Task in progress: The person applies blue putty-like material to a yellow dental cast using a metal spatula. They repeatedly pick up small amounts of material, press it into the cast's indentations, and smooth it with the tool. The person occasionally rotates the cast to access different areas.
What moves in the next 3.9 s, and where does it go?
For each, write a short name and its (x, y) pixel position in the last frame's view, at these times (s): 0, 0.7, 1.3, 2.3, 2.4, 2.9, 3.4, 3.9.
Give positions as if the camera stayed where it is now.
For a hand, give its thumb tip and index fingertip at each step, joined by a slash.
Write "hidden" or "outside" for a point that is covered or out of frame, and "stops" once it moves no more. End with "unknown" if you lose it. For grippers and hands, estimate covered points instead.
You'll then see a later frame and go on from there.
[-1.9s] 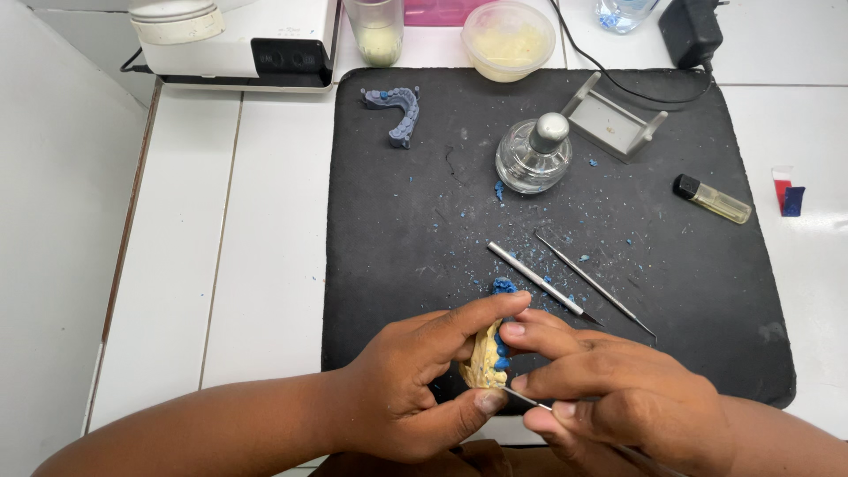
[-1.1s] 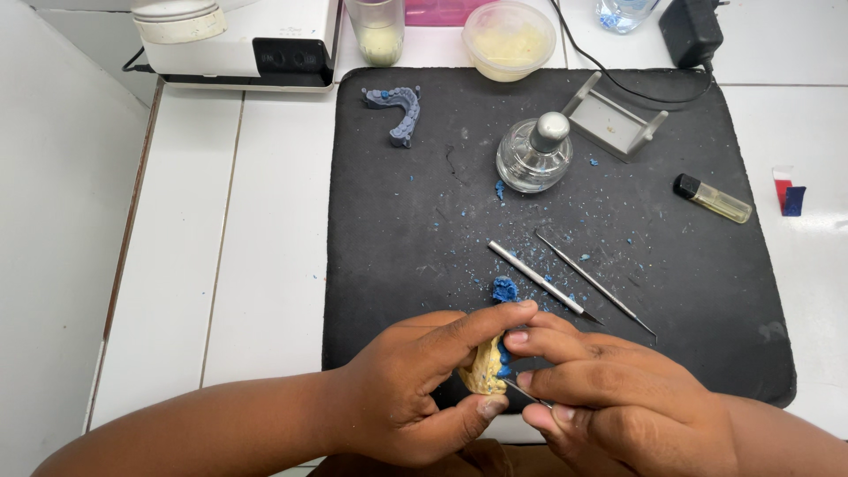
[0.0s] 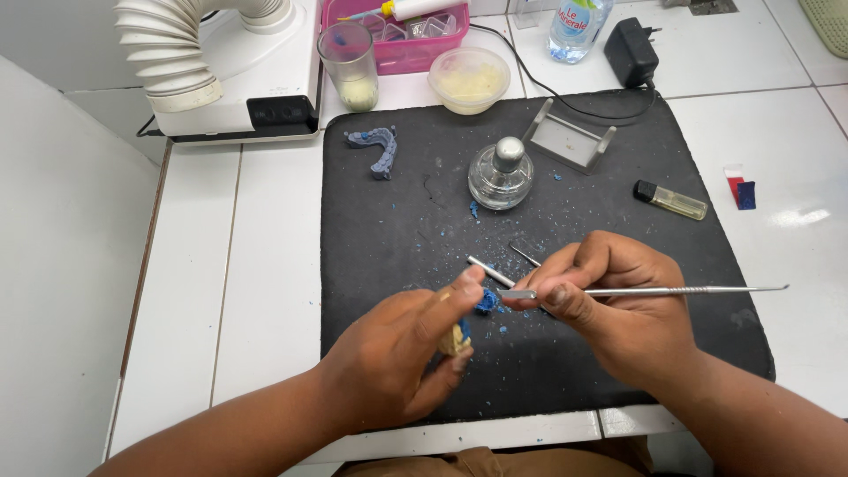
yellow dental cast with blue wax: (456, 337) (443, 307) (422, 316) (461, 350) (459, 351) (459, 357) stops
metal wax spatula: (643, 291) (636, 357) (601, 367) (589, 425) (587, 425) (591, 431) stops
left hand: (462, 359)/(467, 290) (461, 353)/(452, 251) (416, 347)/(454, 260) (472, 401)/(484, 297) (472, 401)/(485, 299) (473, 406)/(486, 301) (472, 412)/(488, 302) (473, 415)/(487, 307)
right hand: (553, 293)/(557, 298) (534, 339)/(546, 322) (510, 323)/(524, 324) (517, 411)/(528, 393) (517, 410)/(531, 395) (517, 405)/(538, 397) (522, 416)/(542, 406) (522, 414)/(543, 406)

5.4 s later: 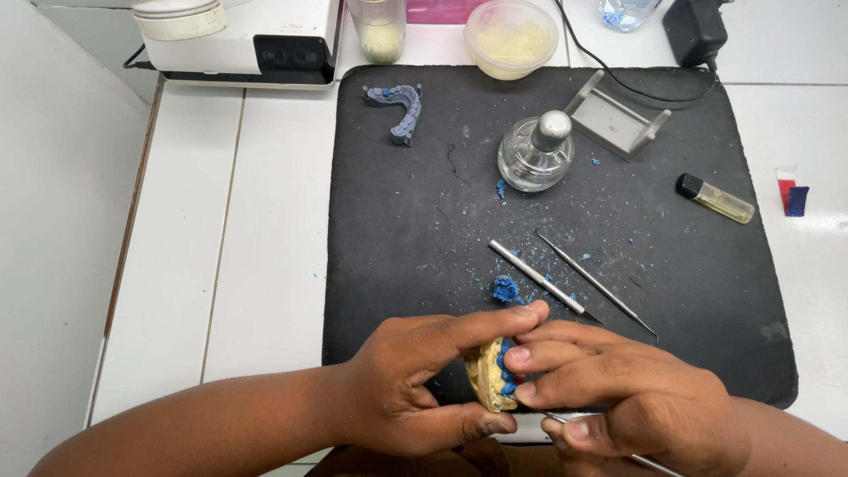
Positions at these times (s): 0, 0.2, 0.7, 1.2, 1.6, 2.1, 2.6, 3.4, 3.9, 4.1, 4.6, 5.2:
yellow dental cast with blue wax: (492, 375) (490, 371) (484, 371) (438, 361) (463, 376) (461, 336) (483, 335) (470, 293) (471, 303) (478, 298) (465, 297) (454, 316)
metal wax spatula: (633, 457) (633, 454) (630, 460) (647, 337) outside (658, 400) (641, 391) (771, 213) outside outside outside (588, 368)
yellowish lighter with black top: (716, 199) (716, 199) (716, 199) (716, 199) (716, 199) (716, 199) (716, 199) (731, 210) outside outside hidden hidden
left hand: (502, 431)/(517, 317) (499, 427)/(512, 321) (503, 426)/(513, 320) (475, 390)/(430, 333) (491, 413)/(460, 352) (490, 379)/(478, 305) (497, 386)/(493, 289) (489, 331)/(471, 252) (492, 336)/(471, 259) (493, 339)/(479, 258) (489, 339)/(468, 268) (479, 349)/(452, 288)
right hand: (557, 438)/(564, 426) (560, 441)/(574, 425) (543, 433)/(571, 426) (581, 278)/(559, 287) (543, 421)/(536, 413) (597, 365)/(572, 353) (569, 354)/(574, 331) (732, 225)/(763, 208) outside outside (737, 414)/(745, 343) (532, 334)/(533, 318)

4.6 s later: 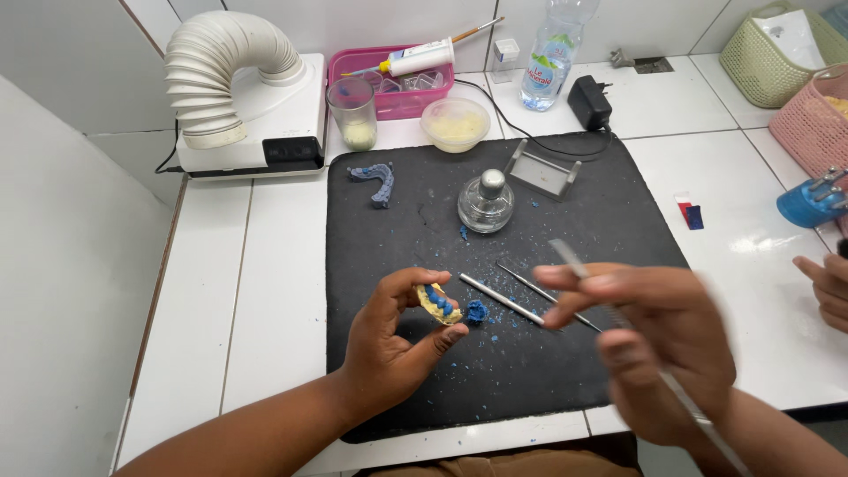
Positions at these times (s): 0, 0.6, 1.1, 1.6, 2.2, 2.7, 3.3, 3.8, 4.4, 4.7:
yellow dental cast with blue wax: (439, 303) (432, 318) (431, 316) (436, 319) (433, 319) (436, 313) (423, 291) (433, 284) (434, 285) (440, 303)
metal wax spatula: (659, 371) (539, 347) (547, 363) (552, 371) (548, 376) (553, 372) (508, 215) (763, 238) (839, 246) (846, 242)
glass spirit lamp with metal cap: (485, 203) (485, 203) (485, 203) (485, 203) (485, 203) (485, 203) (487, 206) (728, 220) (836, 222) (846, 219)
left hand: (462, 336)/(437, 280) (455, 345)/(426, 294) (454, 342)/(428, 294) (454, 340)/(442, 310) (453, 337)/(444, 310) (456, 332)/(445, 299) (447, 313)/(422, 266) (447, 319)/(433, 249) (432, 315)/(439, 246) (407, 297)/(455, 263)
right hand: (609, 326)/(606, 281) (495, 328)/(492, 313) (488, 348)/(490, 337) (492, 349)/(505, 351) (488, 351)/(506, 355) (497, 340)/(509, 335) (477, 237)/(517, 191) (687, 238)/(775, 219) (760, 208)/(819, 213) (788, 206)/(831, 213)

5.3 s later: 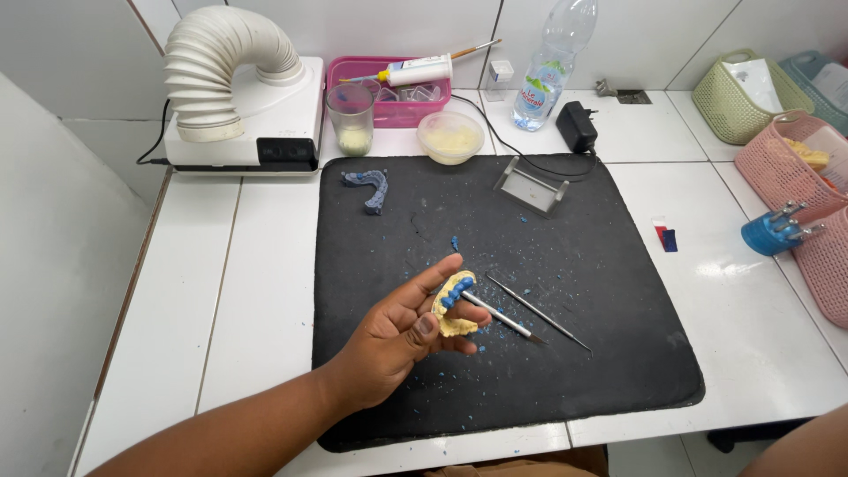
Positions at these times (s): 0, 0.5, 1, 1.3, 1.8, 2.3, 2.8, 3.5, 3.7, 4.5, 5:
yellow dental cast with blue wax: (453, 302) (465, 310) (465, 317) (467, 335) (453, 343) (452, 345) (456, 348) (456, 349) (456, 347) (462, 355) (456, 359)
metal wax spatula: (724, 291) (596, 329) (563, 359) (583, 371) (585, 398) (577, 411) (574, 413) (566, 421) (573, 406) (567, 396) (579, 386)
left hand: (432, 315)/(460, 263) (440, 328)/(475, 283) (451, 338)/(469, 276) (473, 376)/(463, 301) (471, 372)/(441, 333) (477, 369)/(449, 342) (479, 367)/(452, 349) (476, 370)/(456, 355) (472, 378)/(454, 329) (455, 375)/(496, 336) (475, 370)/(473, 353)

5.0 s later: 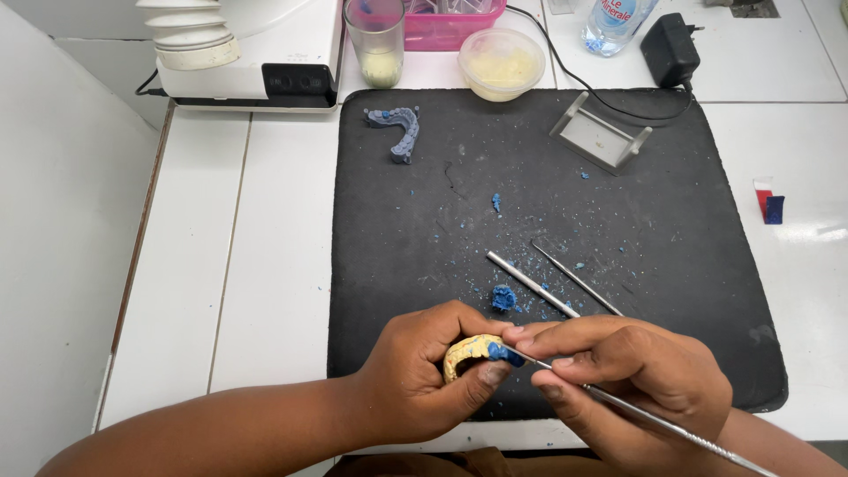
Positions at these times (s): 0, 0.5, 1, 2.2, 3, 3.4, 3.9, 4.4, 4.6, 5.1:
yellow dental cast with blue wax: (480, 354) (472, 368) (471, 376) (479, 383) (470, 384) (471, 382) (469, 380) (470, 384) (469, 383) (476, 391)
metal wax spatula: (636, 412) (648, 420) (639, 428) (617, 447) (598, 450) stops
left hand: (503, 371)/(501, 347) (501, 386)/(481, 353) (501, 391)/(477, 359) (504, 406)/(491, 363) (501, 395)/(477, 364) (502, 393)/(473, 363) (502, 400)/(474, 368) (501, 400)/(472, 369) (501, 402)/(474, 369) (505, 408)/(484, 370)
right hand: (543, 380)/(564, 374) (540, 384)/(573, 384) (534, 394)/(574, 394) (533, 406)/(567, 413) (527, 410)/(558, 409) (531, 414)/(556, 405) (531, 419)/(563, 407) (531, 415)/(560, 406) (532, 420)/(563, 413) (522, 407)/(560, 418)

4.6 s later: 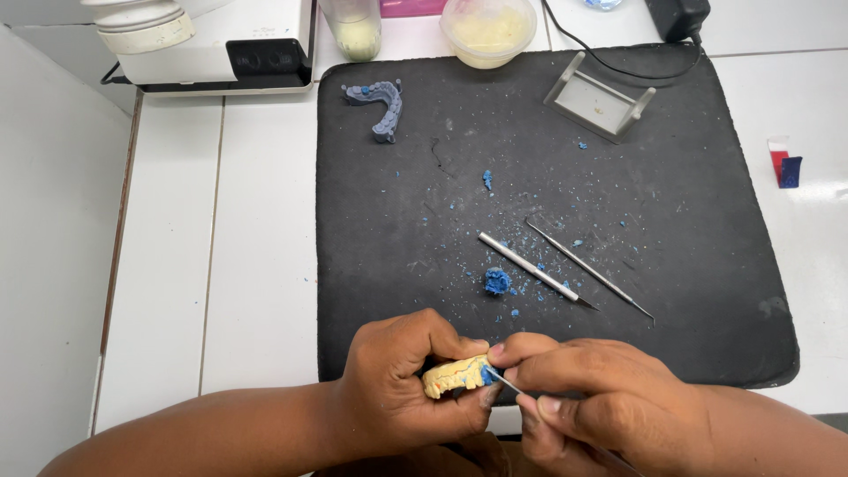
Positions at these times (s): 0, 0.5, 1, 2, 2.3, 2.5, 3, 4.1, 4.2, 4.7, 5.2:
yellow dental cast with blue wax: (458, 376) (465, 386) (470, 388) (481, 360) (487, 352) (503, 342) (470, 356) (475, 363) (474, 363) (482, 370) (481, 370)
metal wax spatula: (594, 447) (598, 450) (599, 451) (630, 409) (634, 404) (652, 394) (606, 427) (607, 428) (602, 434) (615, 431) (604, 437)
left hand: (492, 395)/(463, 362) (497, 402)/(472, 364) (495, 402)/(481, 364) (490, 382)/(484, 345) (467, 366)/(486, 336) (472, 368)/(491, 285) (498, 389)/(467, 330) (501, 375)/(480, 340) (503, 386)/(484, 335) (498, 398)/(491, 350) (498, 393)/(493, 350)
right hand: (525, 414)/(557, 408) (512, 403)/(553, 415) (510, 408)/(559, 422) (551, 388)/(579, 379) (546, 376)/(572, 359) (565, 363)/(592, 343) (535, 400)/(563, 392) (526, 392)/(562, 391) (531, 393)/(567, 391) (538, 398)/(571, 395) (536, 397)/(569, 398)

